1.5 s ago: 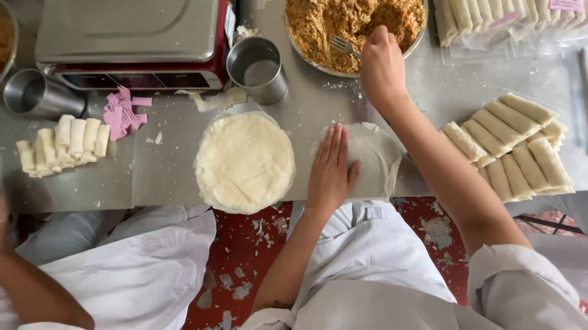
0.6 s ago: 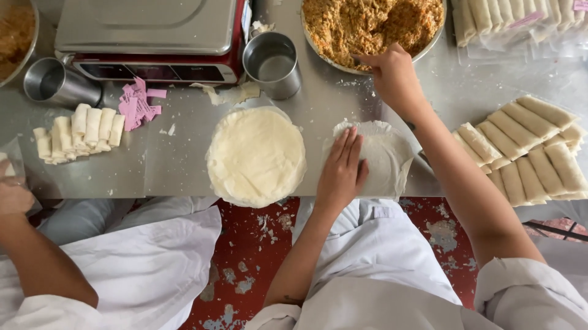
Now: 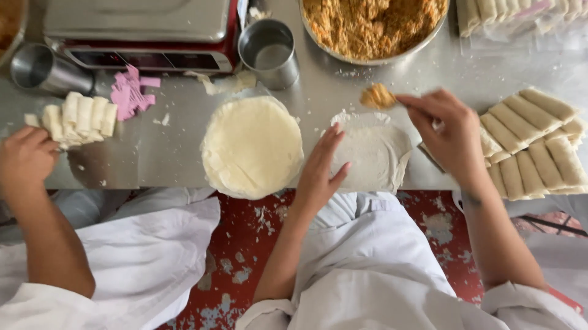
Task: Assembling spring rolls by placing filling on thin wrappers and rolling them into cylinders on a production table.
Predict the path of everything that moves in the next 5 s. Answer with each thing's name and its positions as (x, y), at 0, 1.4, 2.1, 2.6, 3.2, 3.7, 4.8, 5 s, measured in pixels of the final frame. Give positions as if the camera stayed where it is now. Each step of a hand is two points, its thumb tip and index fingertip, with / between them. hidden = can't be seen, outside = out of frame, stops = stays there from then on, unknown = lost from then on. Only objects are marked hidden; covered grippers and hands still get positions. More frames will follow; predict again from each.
metal fork: (395, 98) (390, 54) (388, 34) stops
spring roll wrapper: (369, 154) (369, 154) (365, 145) (367, 143) (365, 142) (364, 145) (361, 138) (362, 135)
portion of orange filling: (377, 96) (367, 163) hidden hidden hidden hidden hidden hidden
left hand: (350, 162)/(343, 132) (358, 162)/(354, 161) (368, 180)/(368, 155) (344, 156)/(350, 149) (346, 155)/(354, 149) (336, 166)/(327, 171) (362, 163)/(361, 148) (358, 152)/(359, 146)
right hand: (410, 110)/(400, 97) (394, 75)/(385, 49) (382, 170)/(373, 150) (395, 154)/(389, 150) (385, 149)/(385, 152) (398, 163)/(405, 161) (368, 168)/(369, 152) (377, 151)/(372, 146)

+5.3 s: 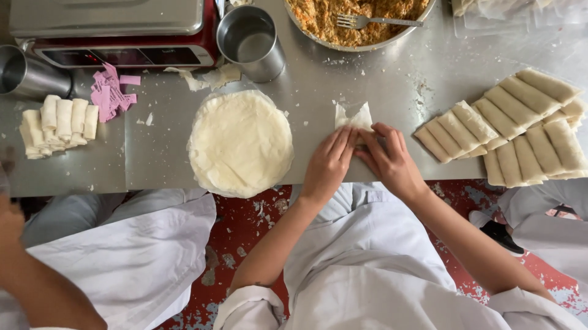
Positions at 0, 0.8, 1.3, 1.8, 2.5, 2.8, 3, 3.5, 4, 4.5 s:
spring roll wrapper: (355, 126) (353, 123) (347, 126) (355, 128) (356, 120) (357, 121) (356, 115) (351, 109) (364, 156) (386, 182)
left hand: (355, 146)/(357, 134) (355, 144)/(355, 129) (362, 154)/(356, 128) (354, 148)/(358, 123) (350, 116)/(351, 107) (352, 132)/(353, 113) (351, 119)/(351, 108) (347, 112)/(348, 105) (357, 163)/(358, 147) (375, 183)/(378, 160)
right hand: (358, 149)/(363, 131) (357, 144)/(358, 115) (340, 121)/(335, 103) (365, 145)/(362, 127) (364, 112)/(362, 103) (363, 127)/(369, 117) (366, 118)/(367, 112) (356, 114)/(355, 106) (364, 169)/(366, 144) (397, 191)/(386, 153)

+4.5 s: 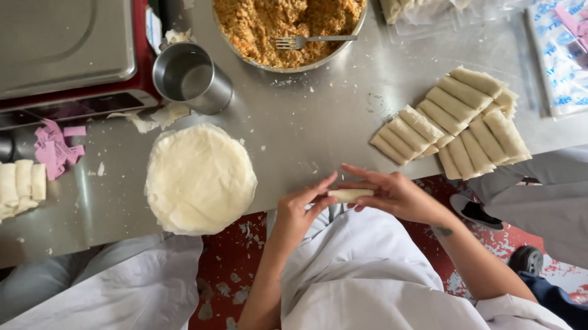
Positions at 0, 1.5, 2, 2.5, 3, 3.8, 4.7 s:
metal fork: (314, 40) (314, 40) (314, 40) (314, 40) (314, 40) (314, 40) (294, 35)
spring roll wrapper: (349, 194) (432, 119) stops
spring roll wrapper: hidden (261, 208) (285, 168) (273, 193) stops
left hand: (336, 198)/(335, 177) (269, 175)/(280, 165) (325, 175)/(309, 146) (351, 196)/(328, 156) (322, 193)/(286, 156) (300, 158)/(288, 139) (316, 158)/(296, 128)
right hand: (359, 203)/(343, 167) (355, 157)/(333, 147) (327, 171)/(311, 148) (186, 115)/(200, 98) (304, 164)/(282, 141) (330, 72)/(325, 67) (305, 30)/(280, 29)

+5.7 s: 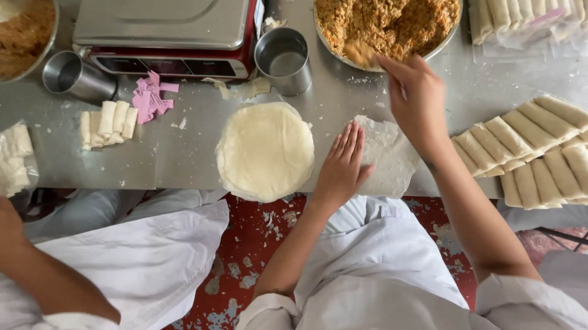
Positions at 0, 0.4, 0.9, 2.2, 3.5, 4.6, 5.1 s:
metal fork: (381, 62) (396, 169) (391, 170) (395, 47) stops
spring roll wrapper: (381, 158) (381, 158) (381, 158) (382, 145) (379, 135) stops
portion of orange filling: (360, 53) (373, 176) (374, 177) hidden hidden hidden hidden
left hand: (375, 164)/(362, 129) (343, 201)/(350, 160) (366, 197)/(357, 158) (360, 178)/(363, 157) (353, 154)/(354, 147) (353, 167)/(326, 154) (358, 164)/(352, 156)
right hand: (391, 72)/(381, 55) (425, 180)/(409, 175) (405, 168)/(402, 166) (398, 171)/(390, 153) (395, 152)/(396, 154) (400, 162)/(417, 154) (395, 161)/(406, 145)

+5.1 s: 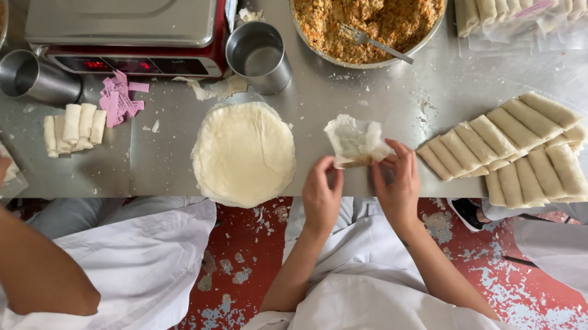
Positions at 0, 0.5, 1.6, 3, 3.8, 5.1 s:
spring roll wrapper: (356, 145) (353, 141) (356, 149) (353, 156) (352, 134) (354, 122)
left hand: (340, 167)/(334, 159) (365, 173)/(358, 146) (368, 174)/(352, 147) (354, 176)/(352, 148) (351, 153)/(355, 141) (348, 127)/(349, 119)
right hand: (378, 163)/(389, 147) (363, 166)/(356, 158) (325, 109)/(323, 89) (347, 131)/(331, 120) (359, 156)/(361, 145) (361, 123)/(355, 117)

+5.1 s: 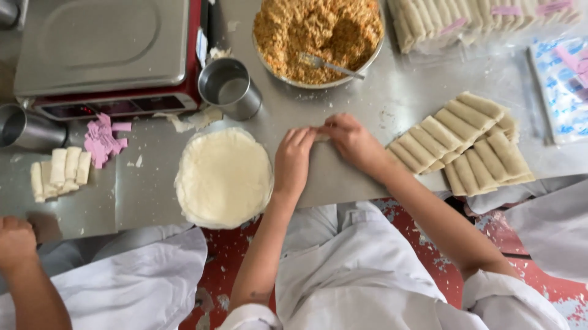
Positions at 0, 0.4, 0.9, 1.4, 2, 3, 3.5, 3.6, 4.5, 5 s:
spring roll wrapper: (322, 136) (330, 175) (336, 178) (354, 190) (368, 188) (460, 115) (452, 125) stops
thin round wrappers: hidden hidden hidden hidden hidden hidden (225, 173) (227, 172) (293, 174) (296, 177)
left hand: (317, 141)/(317, 134) (325, 181)/(327, 170) (328, 187)/(331, 167) (339, 193)/(342, 181) (354, 184)/(350, 183) (244, 262)/(247, 262) (250, 197)/(239, 186) (237, 190)/(229, 185) (321, 184)/(320, 186) (332, 194)/(316, 187)
right hand: (328, 135)/(322, 131) (336, 178)/(335, 171) (338, 184)/(333, 164) (354, 198)/(348, 167) (374, 198)/(368, 168) (452, 117)/(464, 85) (408, 159)/(400, 147) (361, 179)/(356, 174) (327, 190)/(327, 175) (334, 187)/(333, 175)

